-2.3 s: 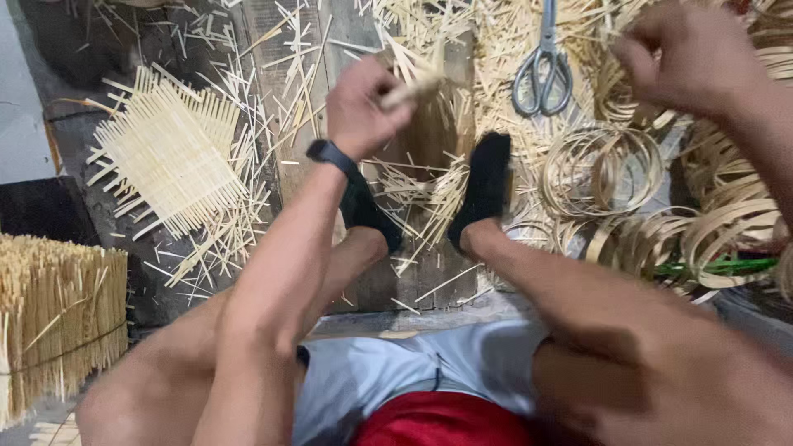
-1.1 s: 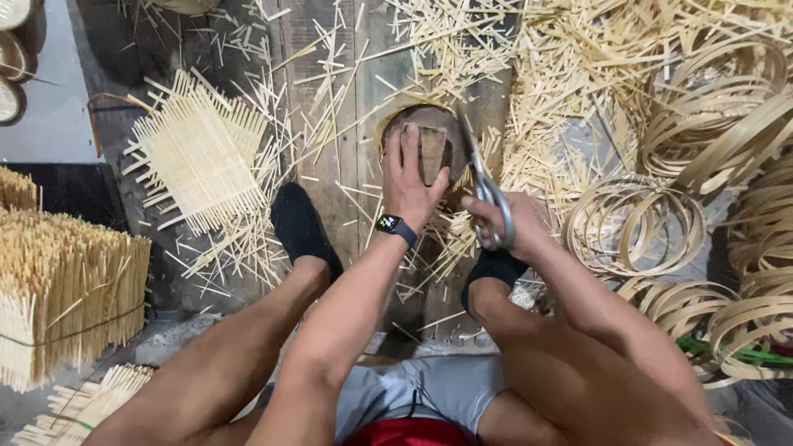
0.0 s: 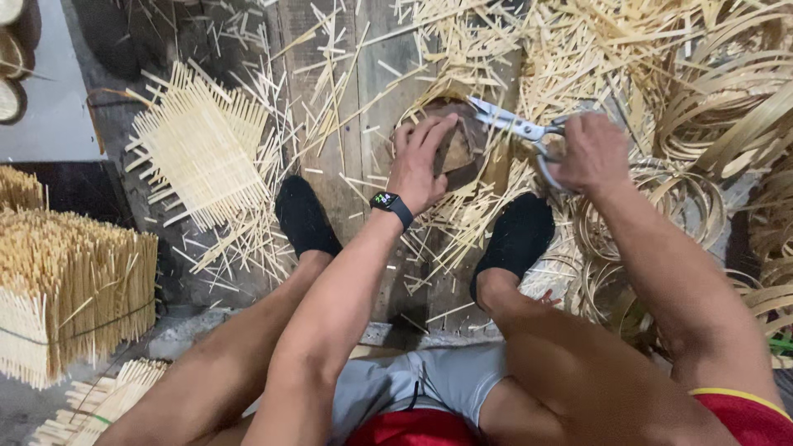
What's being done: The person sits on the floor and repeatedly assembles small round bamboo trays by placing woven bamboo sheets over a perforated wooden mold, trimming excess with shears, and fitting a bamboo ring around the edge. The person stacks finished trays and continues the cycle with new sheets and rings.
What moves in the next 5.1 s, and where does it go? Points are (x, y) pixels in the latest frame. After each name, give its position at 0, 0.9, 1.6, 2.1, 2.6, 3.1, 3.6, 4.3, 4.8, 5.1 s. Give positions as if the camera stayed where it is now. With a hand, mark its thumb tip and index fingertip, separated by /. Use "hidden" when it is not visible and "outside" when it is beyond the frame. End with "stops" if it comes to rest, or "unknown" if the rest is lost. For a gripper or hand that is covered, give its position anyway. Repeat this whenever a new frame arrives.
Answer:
large metal shears: (527, 129) (518, 118) (521, 119) (509, 116) (526, 119) (570, 89) (591, 93) stops
round wooden mold with block handle: (446, 146) (448, 147) (446, 142) (449, 143) (442, 141) (444, 142) (463, 159) (458, 154) (455, 137) (473, 166)
round woven bamboo tray: (446, 139) (448, 142) (445, 137) (449, 141) (442, 141) (444, 142) (464, 152) (458, 154) (455, 137) (455, 142)
left hand: (437, 172)/(454, 117) (449, 187)/(453, 119) (452, 176)/(446, 112) (472, 179)/(474, 125) (447, 181)/(459, 124) (449, 151)/(429, 93) (455, 115)/(451, 108) (415, 153)/(410, 151) (434, 170)/(436, 165) (442, 172)/(434, 145)
right hand: (537, 154)/(570, 138) (555, 132)/(574, 119) (539, 142)/(576, 117) (543, 138)/(569, 118) (547, 129)/(566, 125) (562, 121)/(582, 113) (494, 147)/(500, 145) (501, 160)/(505, 165) (489, 167)/(493, 171) (502, 169)/(497, 152)

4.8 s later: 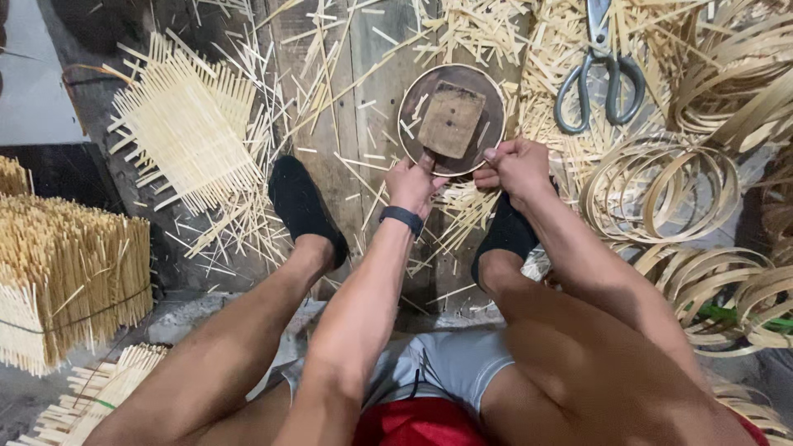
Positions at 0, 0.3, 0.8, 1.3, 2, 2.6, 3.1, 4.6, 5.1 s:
round wooden mold with block handle: (451, 120) (469, 149) (491, 162) (471, 160) (452, 139) (428, 139) hidden hidden hidden
round woven bamboo tray: (451, 120) (449, 124) (415, 159) hidden hidden hidden hidden hidden hidden
woven bamboo sheet for a round tray: (183, 126) (183, 126) (183, 126) (183, 126) (190, 120) (288, 87) (432, 137) (400, 251) (400, 251)
bamboo ring: hidden hidden hidden hidden hidden hidden hidden (529, 171) (475, 381)
left hand: (430, 155)/(432, 150) (437, 156)/(428, 128) (381, 131)/(380, 136) (425, 119)/(430, 146) (261, 142)/(206, 134) (299, 154)/(306, 138) (383, 153)/(360, 131) (479, 161)/(497, 156) (410, 174)/(432, 246)
right hand: (485, 152)/(490, 156) (498, 151)/(494, 135) (524, 168)/(506, 137) (505, 177)/(479, 134) (494, 170)/(490, 182) (531, 127)/(489, 139) (481, 150)/(486, 134) (621, 286)/(691, 233) (440, 275)/(468, 270)

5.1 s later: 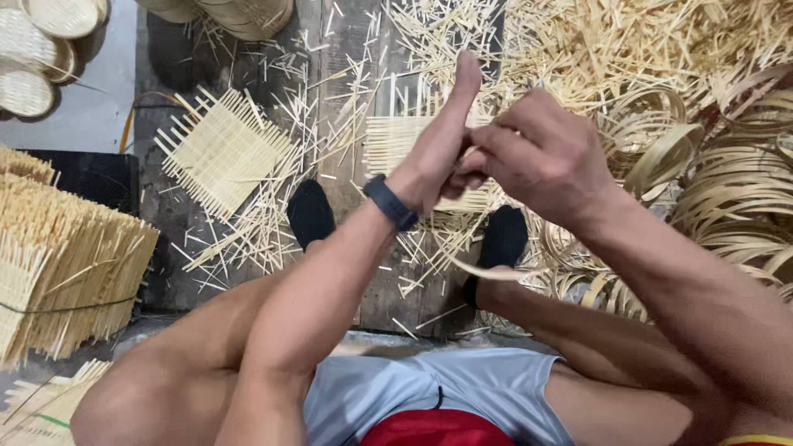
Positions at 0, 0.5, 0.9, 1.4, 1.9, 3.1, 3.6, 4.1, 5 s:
large metal shears: (532, 117) (532, 117) (532, 117) (532, 117) (532, 117) (532, 117) (532, 117) (532, 117) (535, 159)
woven bamboo sheet for a round tray: (415, 149) (415, 149) (415, 149) (415, 149) (415, 149) (433, 112) (428, 105) (441, 127) (471, 103)
bamboo ring: (486, 235) (469, 157) (459, 151) (430, 154) (428, 156) (434, 152) (428, 159) (431, 164) hidden
left hand: (456, 64)/(453, 145) (409, 73)/(436, 101) (413, 84)/(408, 107) (385, 133)/(383, 134) (385, 154)/(379, 148) (416, 114)/(413, 105) (423, 118)/(420, 124) (436, 137)/(429, 122) (450, 181)/(426, 131)
right hand: (465, 144)/(483, 134) (480, 98)/(495, 73) (522, 90)/(525, 133) (478, 142)/(481, 141) (470, 153)/(477, 145) (411, 217)/(412, 143) (427, 149)/(442, 127) (504, 77)/(487, 100) (526, 190)/(531, 179)

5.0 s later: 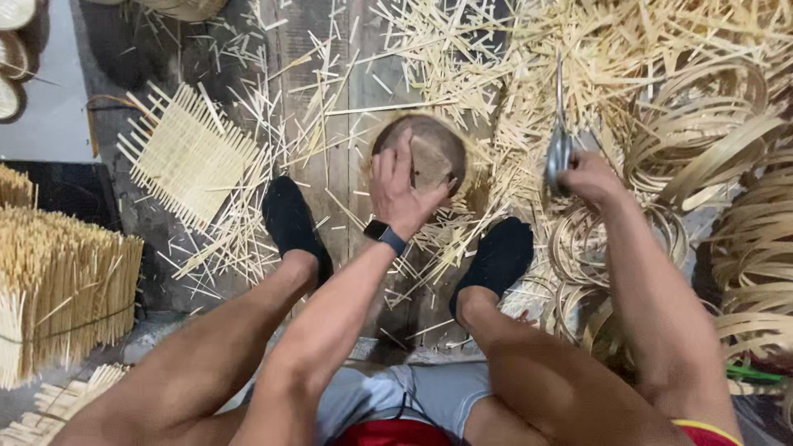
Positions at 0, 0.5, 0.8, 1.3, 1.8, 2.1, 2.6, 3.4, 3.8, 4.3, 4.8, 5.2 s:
large metal shears: (560, 142) (492, 147) (506, 148) (491, 149) (492, 149) (508, 149) (524, 145) (509, 150) (505, 147) (488, 145) (500, 153) (503, 150)
round wooden mold with block handle: (420, 156) (424, 155) (426, 158) (430, 169) (424, 168) (418, 170) (423, 166) (429, 164) (423, 161) (432, 169) (431, 177) (431, 180)
woven bamboo sheet for a round tray: (420, 151) (422, 150) (426, 153) (430, 162) (424, 161) (418, 164) (424, 162) (429, 157) (423, 159) (432, 167) (431, 175) (431, 178)
left hand: (443, 187)/(408, 132) (462, 173)/(415, 130) (448, 189)/(433, 138) (444, 207)/(450, 154) (460, 195)/(440, 140) (443, 188)/(406, 145) (431, 195)/(417, 142) (444, 195)/(408, 134) (459, 188)/(421, 125) (453, 207)/(439, 143) (430, 220)/(462, 167) (421, 221)/(468, 179)
right hand: (544, 185)/(554, 168) (503, 175)/(537, 153) (516, 166)/(542, 151) (511, 172)/(541, 154) (512, 176)/(545, 157) (522, 173)/(552, 156) (532, 171)/(559, 153) (517, 167)/(544, 151) (517, 170)/(547, 162) (511, 171)/(544, 152) (517, 171)/(543, 162) (520, 171)/(547, 169)

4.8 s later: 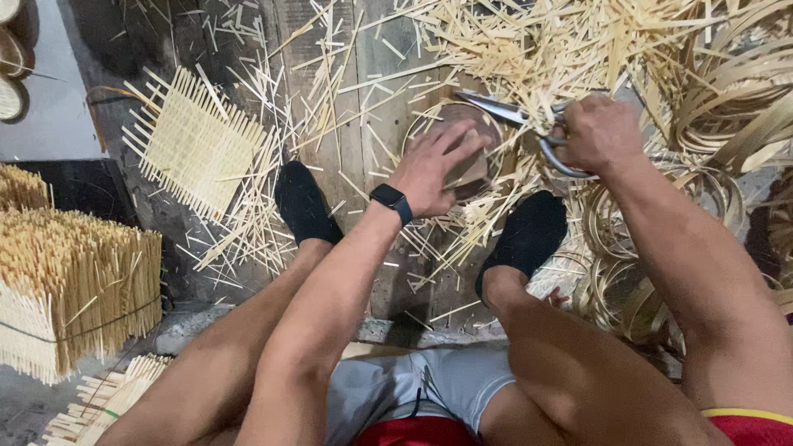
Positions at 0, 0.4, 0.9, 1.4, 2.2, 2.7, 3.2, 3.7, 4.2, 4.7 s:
large metal shears: (533, 121) (537, 118) (637, 73) stops
round wooden mold with block handle: (454, 149) (454, 150) (468, 160) (464, 158) (468, 138) (478, 168) (478, 162) (528, 168) (561, 172) (559, 172)
woven bamboo sheet for a round tray: (454, 146) (455, 147) (471, 154) (467, 155) (468, 139) (471, 148) (475, 135) (430, 146) (402, 116) outside
bamboo ring: (454, 149) (455, 147) (471, 154) (467, 155) (468, 139) (471, 148) (475, 135) (430, 146) (402, 116) outside
left hand: (451, 195)/(489, 137) (442, 195)/(495, 151) (466, 111)/(462, 105) (430, 98)/(423, 89) (442, 174)/(448, 170) (445, 167)/(439, 136) (458, 132)/(454, 109) (395, 101)/(396, 125) (447, 157)/(451, 130) outside
right hand: (550, 138)/(580, 127) (553, 137)/(584, 135) (527, 154)/(530, 137) (501, 159)/(513, 170) (502, 168)/(505, 173) (471, 191)/(506, 154) (456, 189)/(497, 151) (559, 171)/(548, 148) (604, 176)/(578, 164) (596, 202)/(583, 164)

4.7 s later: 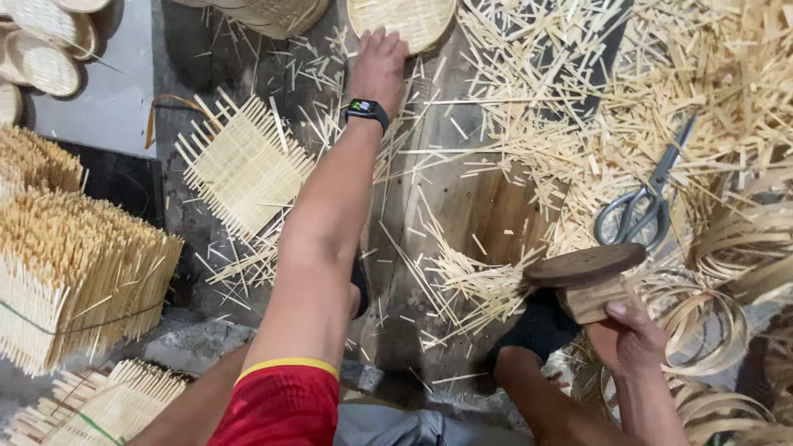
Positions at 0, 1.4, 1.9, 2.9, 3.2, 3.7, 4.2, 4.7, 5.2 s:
round wooden mold with block handle: (589, 278) (492, 236) (492, 236) hidden hidden hidden hidden hidden hidden
square woven bamboo sheet: (245, 168) (255, 164) (210, 140) (486, 225) (488, 232) (495, 231) (493, 241) (501, 240) (501, 240)
thin orange strip: (161, 99) (161, 99) (161, 99) (161, 99) (535, 120) outside outside stops
left hand: (396, 60)/(404, 31) (301, 205)/(274, 159) (210, 172)/(210, 169) (435, 218)/(429, 202) (439, 217)/(429, 196) (442, 212)/(432, 195) (435, 204)/(384, 169) (388, 179)/(348, 156) (424, 192)/(390, 151)
right hand: (612, 308)/(599, 269) (562, 278)/(554, 265) (565, 272)/(558, 267) (561, 192)/(587, 176) (522, 97)/(541, 109) outside (749, 269)/(786, 230) outside outside

